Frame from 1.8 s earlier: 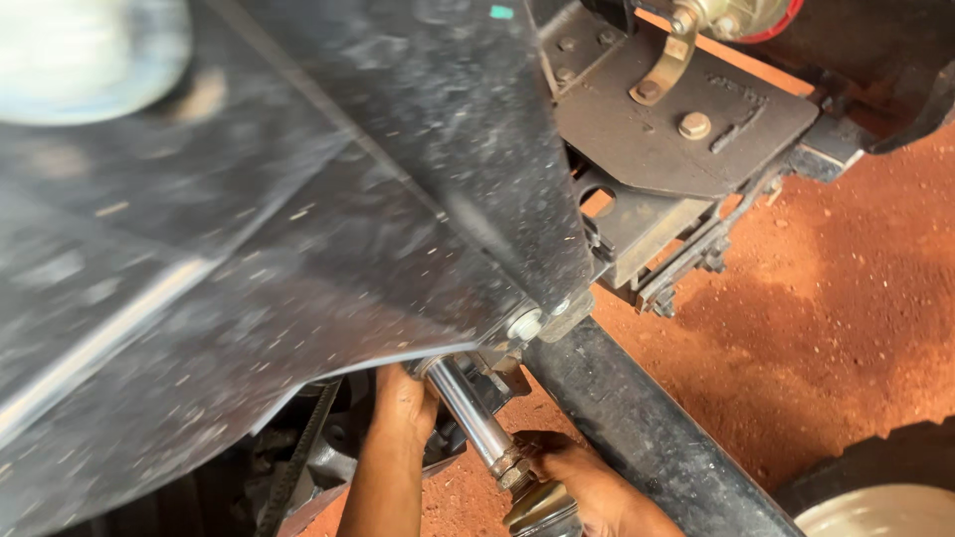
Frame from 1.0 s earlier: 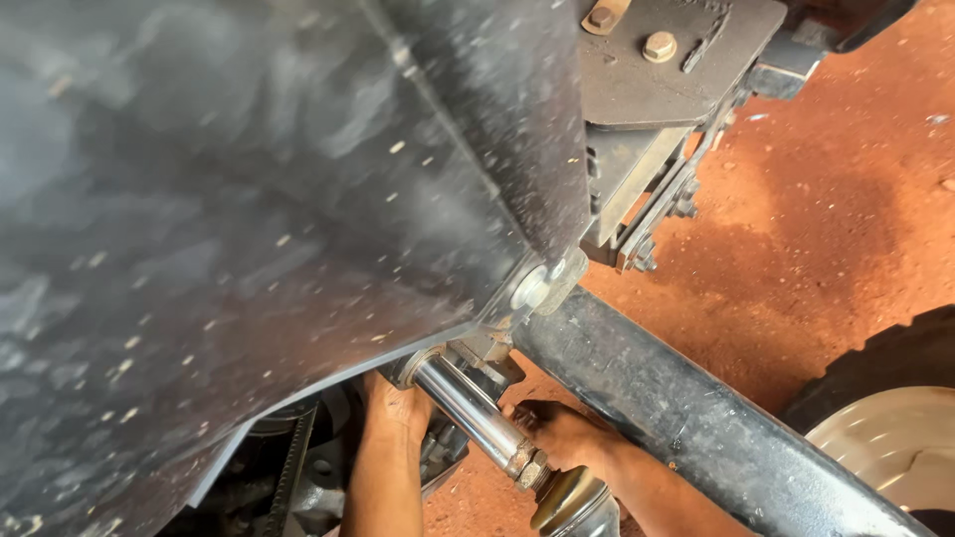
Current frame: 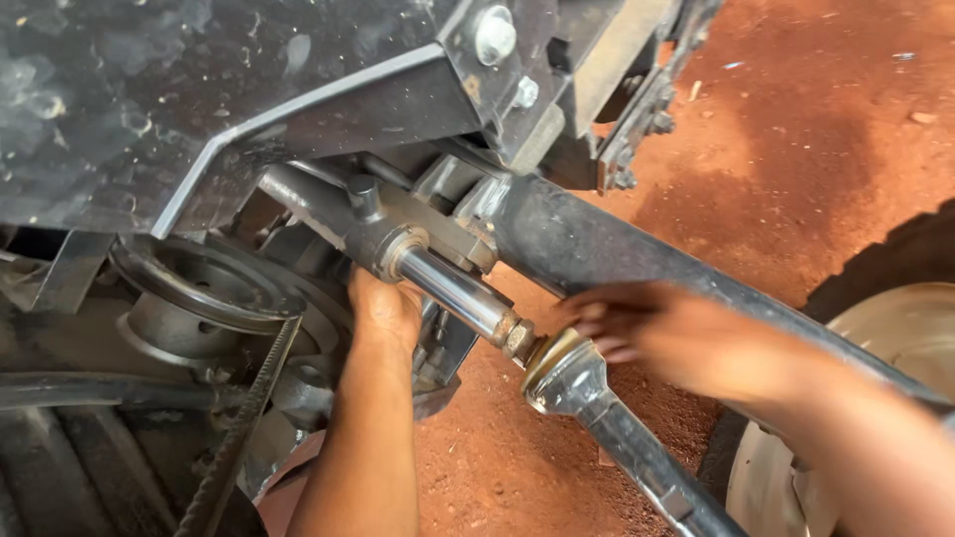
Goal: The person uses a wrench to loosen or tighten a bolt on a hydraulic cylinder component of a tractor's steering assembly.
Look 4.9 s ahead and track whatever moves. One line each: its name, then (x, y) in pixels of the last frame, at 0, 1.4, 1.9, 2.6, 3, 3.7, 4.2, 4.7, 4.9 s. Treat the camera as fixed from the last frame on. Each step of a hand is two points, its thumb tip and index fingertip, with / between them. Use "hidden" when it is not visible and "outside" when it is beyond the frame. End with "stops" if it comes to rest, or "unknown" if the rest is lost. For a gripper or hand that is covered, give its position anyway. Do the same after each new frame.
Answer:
silver offset ring wrench: hidden (476, 341) (474, 408) (478, 403) (467, 408) (472, 383) (467, 377) (478, 397) (476, 384)
left hand: (379, 235)/(390, 222) (403, 270)/(414, 262) (386, 247)/(400, 239) (391, 272)/(403, 267) (390, 272)/(405, 268) (398, 266)/(414, 270) (394, 276)/(410, 278) stops
right hand: (612, 339)/(567, 310) (509, 400)/(510, 383) (508, 459)/(505, 427) (516, 471)/(528, 458) (516, 453)/(504, 451) (513, 431)/(502, 454) (513, 439)/(499, 455) (524, 449)/(509, 466) (521, 435)/(510, 451)

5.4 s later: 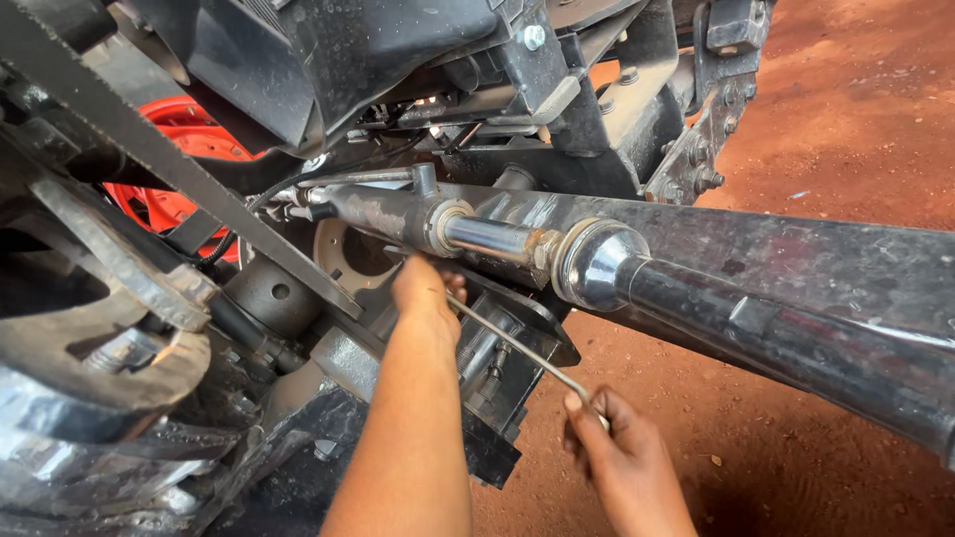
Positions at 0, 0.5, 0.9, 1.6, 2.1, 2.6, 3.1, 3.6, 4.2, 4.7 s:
silver offset ring wrench: (522, 349) (533, 356) (520, 357) (513, 335) (521, 310) (516, 303) (519, 333) (508, 336) (506, 336) (515, 323)
left hand: (420, 250)/(438, 258) (438, 252)/(438, 241) (442, 251)/(438, 245) (435, 267)/(452, 262) (430, 264)/(445, 261) (427, 262)/(444, 261) (433, 260)/(448, 258) (428, 261)/(441, 260) (426, 254)/(440, 253) (433, 251)/(448, 247)
right hand: (570, 398)/(575, 436) (594, 401)/(598, 413) (563, 413)/(561, 401) (567, 398)/(572, 379) (553, 374)/(571, 383) (567, 374)/(562, 408) (580, 395)/(571, 432) (578, 415)/(560, 439) (583, 406)/(568, 440) (579, 396)/(566, 417)

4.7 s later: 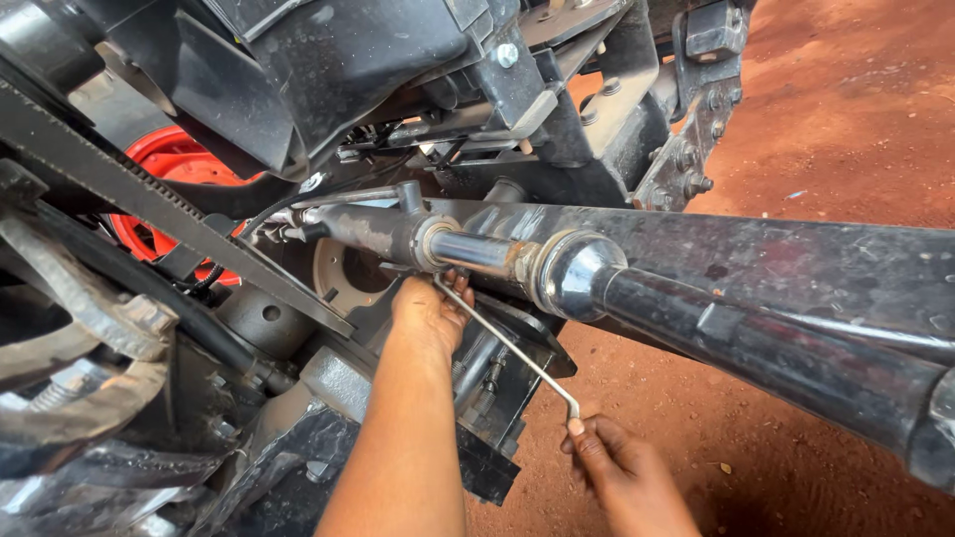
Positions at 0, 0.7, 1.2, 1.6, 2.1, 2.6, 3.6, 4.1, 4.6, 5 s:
silver offset ring wrench: (507, 345) (507, 359) (525, 335) (537, 333) (508, 351) (485, 335) (504, 365) (505, 355) (489, 347) (532, 374)
right hand: (572, 419)/(560, 441) (566, 453)/(560, 464) (573, 410)/(576, 437) (584, 410)/(583, 421) (571, 437)/(566, 446) (550, 416)/(547, 435) (567, 448)/(565, 477) (574, 435)/(567, 458) (507, 401)/(510, 417) (624, 429)/(618, 469)

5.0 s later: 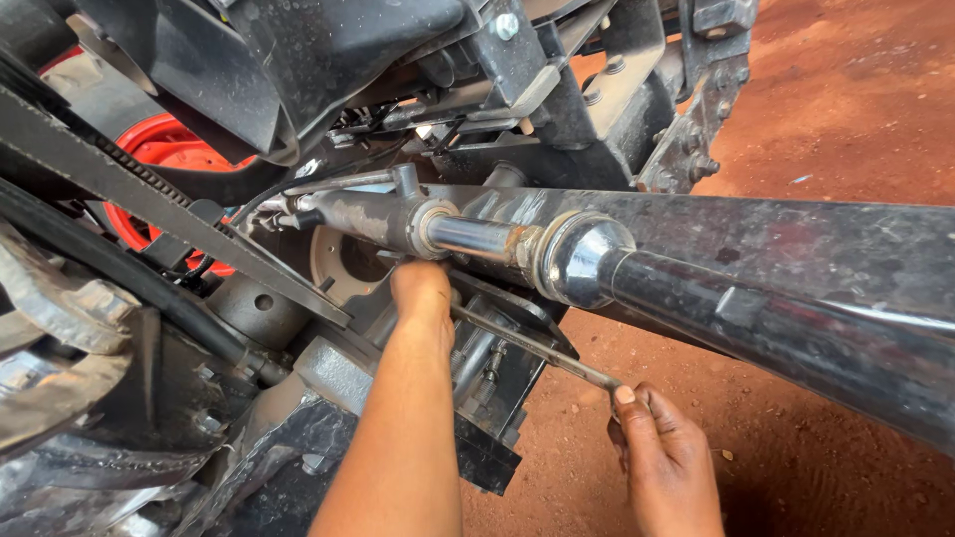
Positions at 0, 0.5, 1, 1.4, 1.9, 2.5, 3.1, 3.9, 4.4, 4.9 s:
silver offset ring wrench: (530, 346) (537, 354) (529, 353) (526, 369) (519, 334) (490, 302) (508, 335) (502, 336) (491, 336) (471, 304)
left hand: (433, 257)/(439, 251) (434, 253)/(428, 255) (430, 253)/(432, 264) (428, 256)/(428, 263) (417, 258)/(437, 256) (419, 261)/(433, 252) (424, 265)/(434, 263) (421, 259)/(432, 257) (411, 265)/(423, 259) (413, 265)/(426, 259)
right hand: (624, 397)/(619, 436) (622, 410)/(614, 435) (608, 413)/(604, 442) (584, 429)/(580, 459) (588, 404)/(581, 431) (546, 375)/(557, 398) (581, 419)/(574, 437) (566, 415)/(563, 439) (563, 414)/(554, 440) (545, 403)/(545, 414)

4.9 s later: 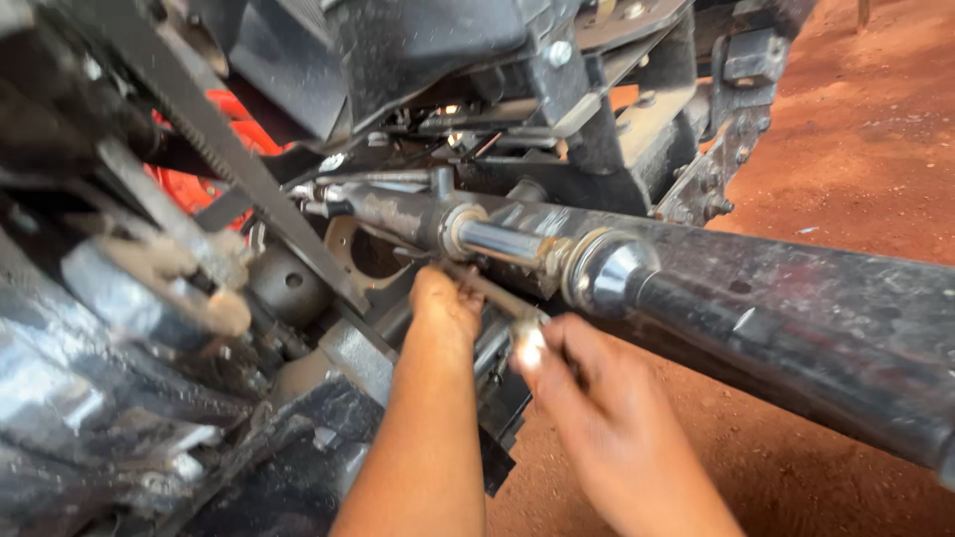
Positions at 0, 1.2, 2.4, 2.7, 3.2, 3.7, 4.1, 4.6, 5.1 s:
silver offset ring wrench: (500, 298) (488, 300) (512, 343) (490, 305) (509, 305) (514, 343) (512, 330) (492, 294) (517, 342)
right hand: (561, 391)/(558, 404) (528, 376)/(533, 381) (560, 417)/(567, 437) (524, 376)/(535, 388) (546, 385)/(547, 390) (565, 422)/(567, 436) (556, 416)/(561, 425) (545, 397)/(547, 397) (561, 418)/(566, 426)

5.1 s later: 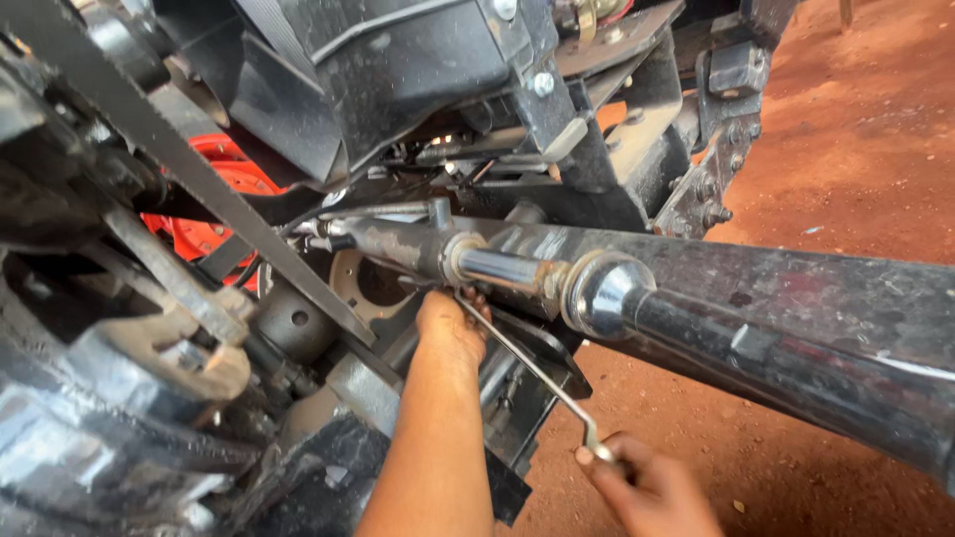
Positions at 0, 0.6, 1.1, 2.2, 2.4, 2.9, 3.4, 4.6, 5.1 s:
silver offset ring wrench: (528, 365) (521, 374) (524, 350) (515, 370) (507, 337) (520, 362) (523, 361) (525, 354) (478, 332)
right hand: (574, 445)/(579, 454) (569, 467)/(576, 478) (577, 430)/(578, 437) (564, 462)/(571, 482) (561, 446)/(569, 441) (574, 445)/(578, 470) (586, 445)/(592, 471) (588, 444)/(594, 461) (535, 414)/(533, 411)

